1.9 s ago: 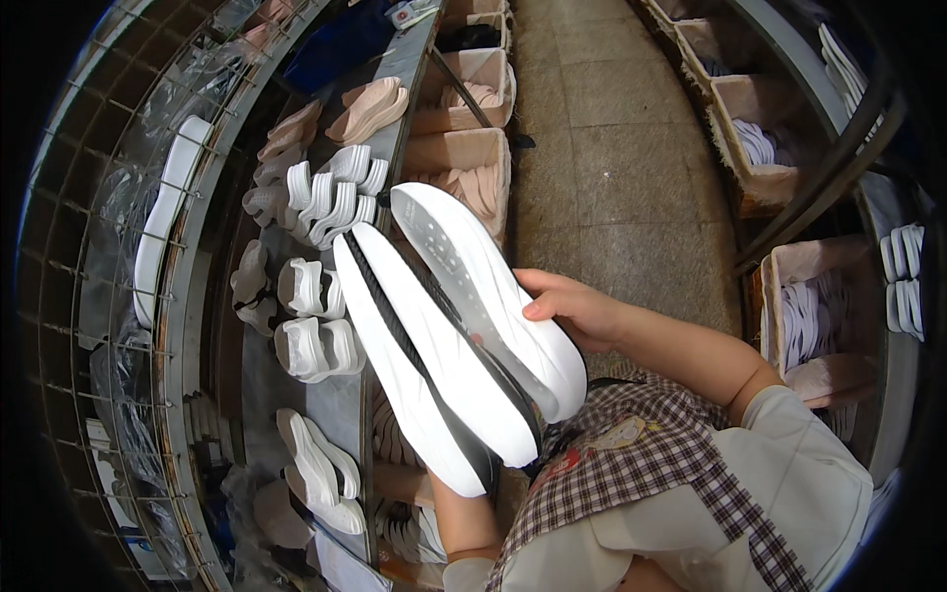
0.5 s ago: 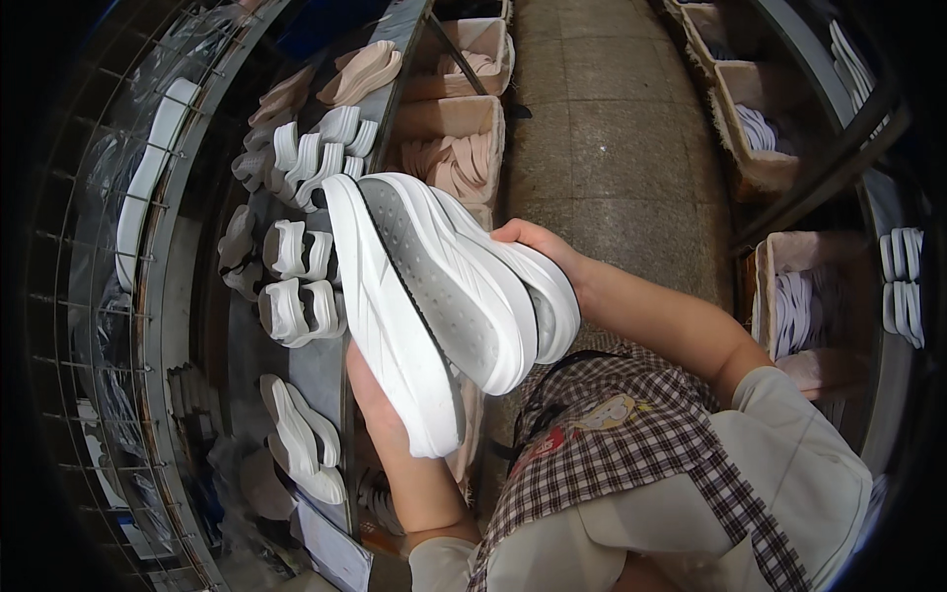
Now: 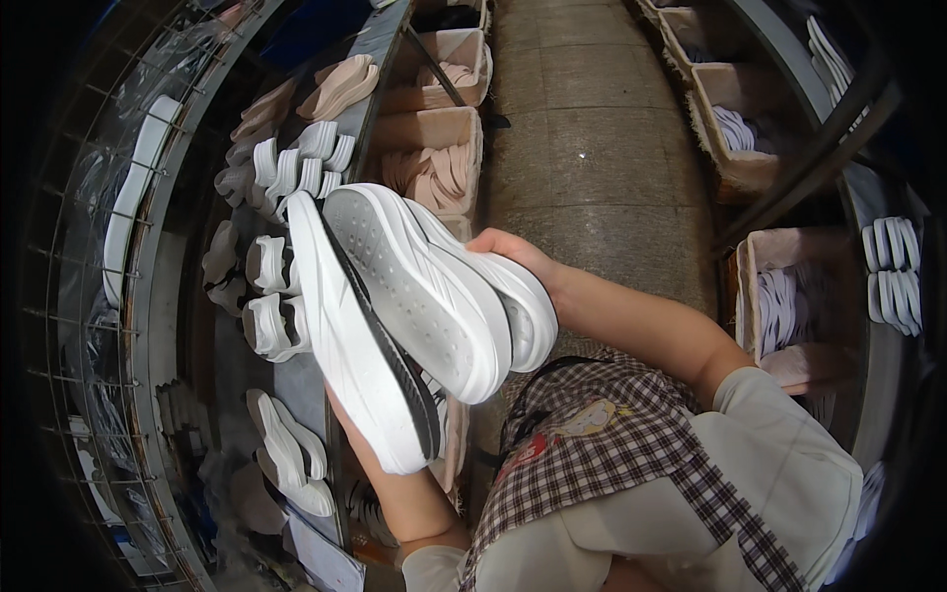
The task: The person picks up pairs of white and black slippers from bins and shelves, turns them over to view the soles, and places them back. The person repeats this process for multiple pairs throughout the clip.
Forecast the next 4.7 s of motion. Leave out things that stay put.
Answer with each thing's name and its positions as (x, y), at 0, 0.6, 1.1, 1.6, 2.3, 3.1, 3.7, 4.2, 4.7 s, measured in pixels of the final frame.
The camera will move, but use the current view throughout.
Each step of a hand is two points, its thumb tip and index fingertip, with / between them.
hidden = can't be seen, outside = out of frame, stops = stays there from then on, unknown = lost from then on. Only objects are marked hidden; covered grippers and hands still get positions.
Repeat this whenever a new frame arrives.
white sole with black tread: (506, 296) (468, 279) (526, 251) (548, 302) (451, 288) (408, 304) (393, 310) (379, 320) (363, 329)
pair of white and black soles: (392, 314) (395, 319) (356, 322) (371, 315) (384, 322) (338, 293) (322, 295) (306, 312) (283, 337)
left hand: (345, 325)/(366, 299) (367, 315)/(391, 289) (362, 339)/(392, 296) (385, 307)/(411, 269) (394, 317)/(413, 282) (397, 310)/(413, 277) (390, 319)/(406, 285) (387, 336)/(402, 300) (396, 364)/(409, 328)
right hand: (470, 250)/(434, 267) (453, 255)/(424, 267) (542, 211)/(481, 230) (526, 253)/(476, 261) (469, 265)/(446, 248) (433, 285)/(416, 277) (440, 300)/(410, 284) (446, 378)/(418, 346) (453, 395)/(431, 378)

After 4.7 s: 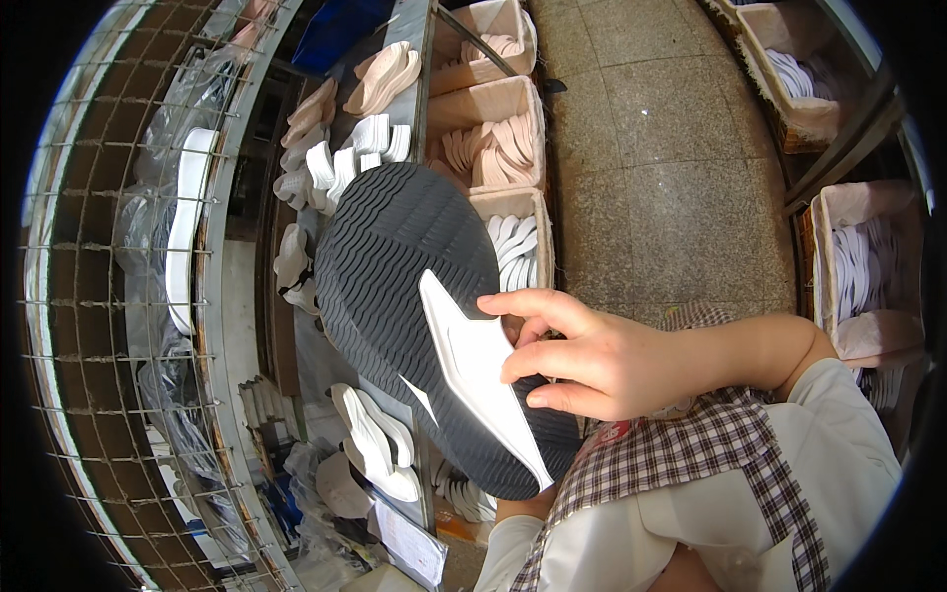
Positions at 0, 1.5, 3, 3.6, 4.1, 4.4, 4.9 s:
white sole with black tread: (444, 329) (497, 272) (510, 252) (536, 257) (557, 290) (556, 294) (538, 303)
pair of white and black soles: (363, 340) (460, 343) (553, 333) (563, 337) (573, 363) (569, 362) (482, 214)
left hand: (480, 356)/(491, 317) (491, 322)/(504, 289) (516, 305)/(503, 293) (516, 311)/(508, 290) (520, 309)/(516, 287) (529, 306)/(520, 282) (505, 310)/(512, 287)
right hand: (539, 397)/(517, 382) (579, 387)/(551, 268) (609, 347)/(584, 237) (641, 219)/(578, 251) (626, 290)/(589, 274) (609, 338)/(580, 274) (664, 343)/(666, 351)

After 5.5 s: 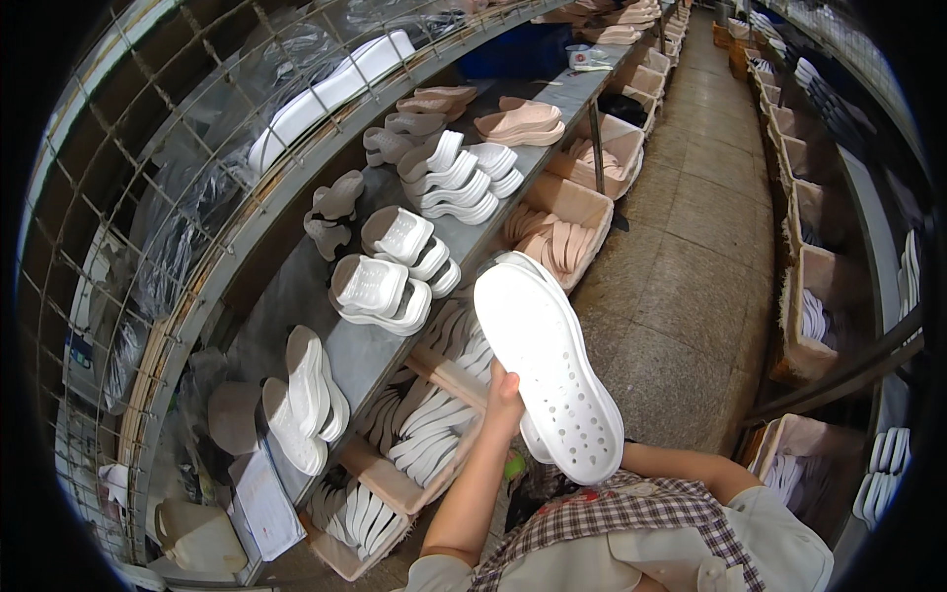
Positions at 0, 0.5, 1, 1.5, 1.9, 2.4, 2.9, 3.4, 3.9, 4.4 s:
white sole with black tread: (547, 373) (548, 365) (570, 357) (566, 357) (560, 356) (560, 353) (560, 352) (562, 356) (548, 355) (459, 404)
pair of white and black soles: (536, 429) (535, 431) (546, 429) (547, 432) (544, 430) (544, 429) (542, 428) (544, 429) (554, 425) (512, 452)
red pen: hidden hidden (692, 363) (636, 390) (665, 404) (659, 421) (642, 442) (673, 400) hidden hidden
left hand: (511, 373)/(528, 344) (511, 367)/(521, 342) (533, 368)/(521, 329) (545, 370)/(524, 337) (537, 368)/(517, 335) (532, 364)/(516, 332) (531, 362)/(514, 331) (532, 366)/(513, 333) (524, 356)/(514, 335) (449, 407)/(454, 379)
right hand: (561, 459)/(551, 454) (621, 457)/(608, 452) (692, 370)/(679, 371) (619, 398)/(631, 393) (638, 406)/(651, 402) (647, 424)/(659, 421) (619, 444)/(634, 441) (667, 390)/(684, 395) (630, 472)/(618, 474) (565, 462)/(549, 454)

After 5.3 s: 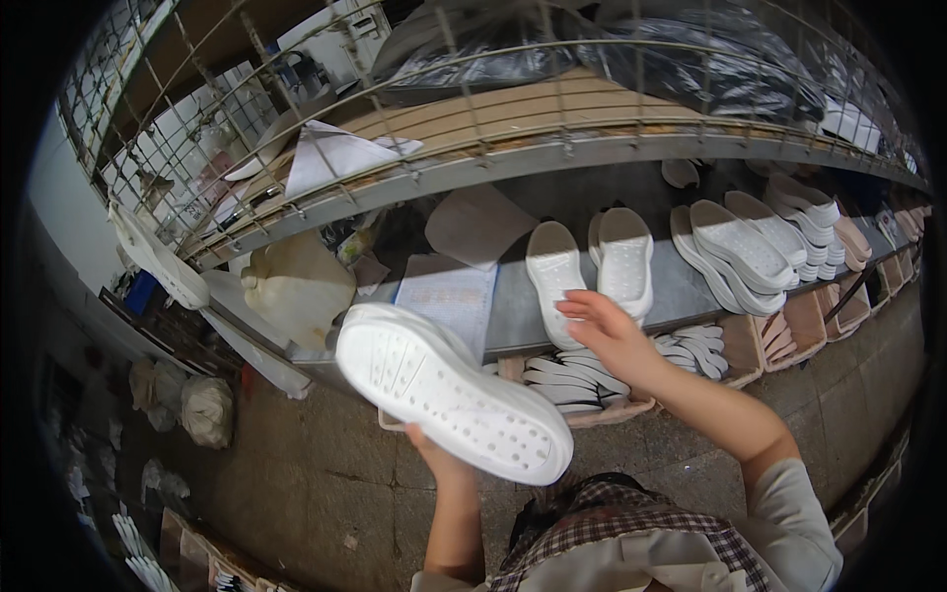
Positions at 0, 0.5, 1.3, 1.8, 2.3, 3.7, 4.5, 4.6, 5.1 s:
white sole with black tread: (451, 403) (389, 438) (380, 350) (442, 270) (440, 258) stops
pair of white and black soles: (451, 352) (400, 406) (442, 428) (394, 421) (622, 350) (773, 395) (726, 201) (728, 196) (758, 288)
stack of three white soles: (767, 234) (767, 234) (767, 234) (767, 234) (767, 234) (767, 234) (757, 268) (762, 270) (806, 356)
left hand: (415, 409)/(427, 384) (353, 451)/(365, 429) (358, 388)/(367, 373) (362, 414)/(347, 408) (627, 356)/(620, 331) (823, 381)/(817, 368) (794, 211)/(794, 223) (799, 209)/(799, 221) (831, 286)/(826, 273)
right hand: (573, 331)/(567, 303) (481, 239)/(482, 240) (474, 395)/(468, 370) (478, 278)/(473, 288) (678, 398)/(663, 352) (841, 416)/(826, 395) (780, 284)/(766, 281) (786, 282)/(770, 278) (819, 367)/(810, 343)

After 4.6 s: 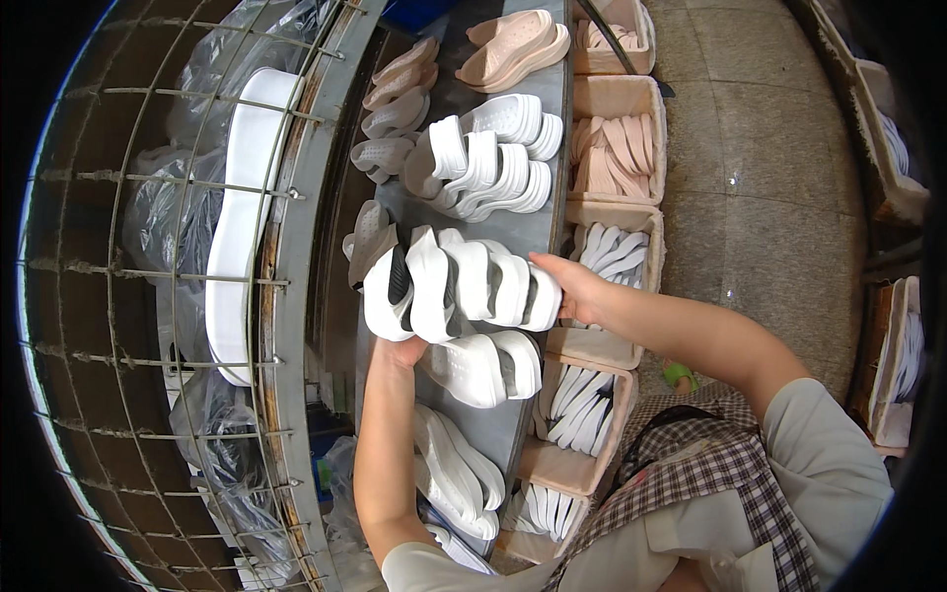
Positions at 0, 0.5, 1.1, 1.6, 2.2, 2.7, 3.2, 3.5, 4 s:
pair of white and black soles: (410, 289) (529, 294) (782, 452) (733, 496) (566, 469) (560, 391) (564, 406) stops
stack of three white soles: (506, 286) (642, 293) (825, 398) (785, 442) (575, 423) (596, 400) (597, 410) stops
left hand: (410, 259)/(433, 251) (522, 299)/(508, 269) (705, 482)/(686, 407) (672, 537)/(669, 501) (560, 516)/(543, 506) (604, 438)/(593, 422) (594, 432)/(568, 413) (613, 434)/(601, 416) (336, 400)/(317, 388)
right hand: (532, 257)/(520, 273) (670, 284)/(630, 270) (779, 403)/(754, 414) (716, 446)/(716, 460) (670, 428)/(669, 428) (743, 435)/(744, 438) (738, 436)/(740, 438) (766, 411)/(768, 412) (799, 434)/(802, 432)

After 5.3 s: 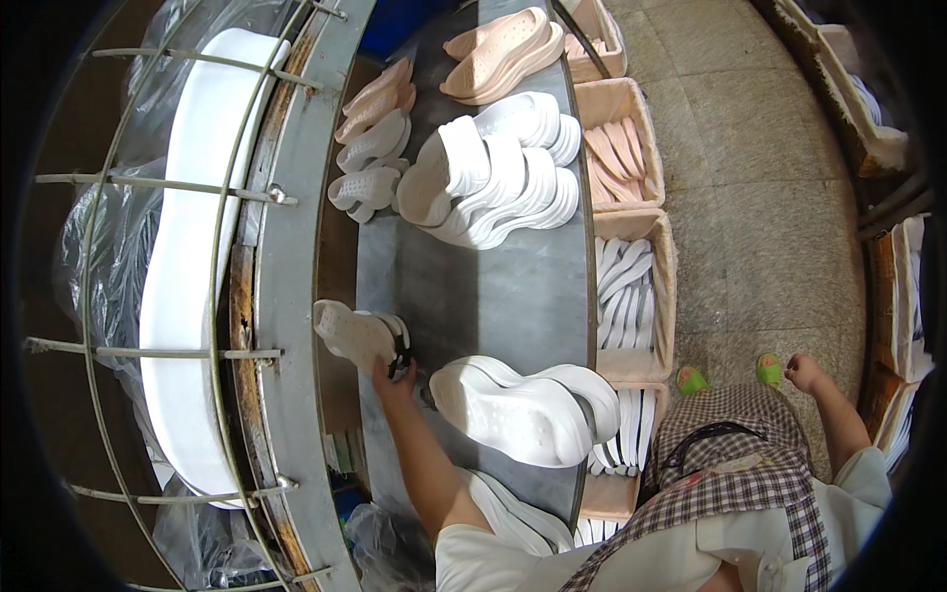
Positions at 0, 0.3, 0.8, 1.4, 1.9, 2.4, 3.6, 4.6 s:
stack of four black-toed white soles: (363, 337) (355, 337) (503, 358) (779, 353) (757, 387) (753, 399) stops
left hand: (374, 355)/(382, 355) (355, 355)/(364, 345) (540, 513)/(544, 456) (799, 436)/(753, 367) (738, 372)/(757, 362) (736, 385)/(754, 374) (738, 384)/(758, 371) (738, 381)/(758, 367)
right hand: (787, 375)/(790, 366) (781, 349)/(783, 347) (746, 325)/(714, 300) (852, 355)/(801, 342) (825, 356)/(785, 387) (816, 364)/(779, 401) (812, 345)/(775, 381) (813, 338)/(784, 381)

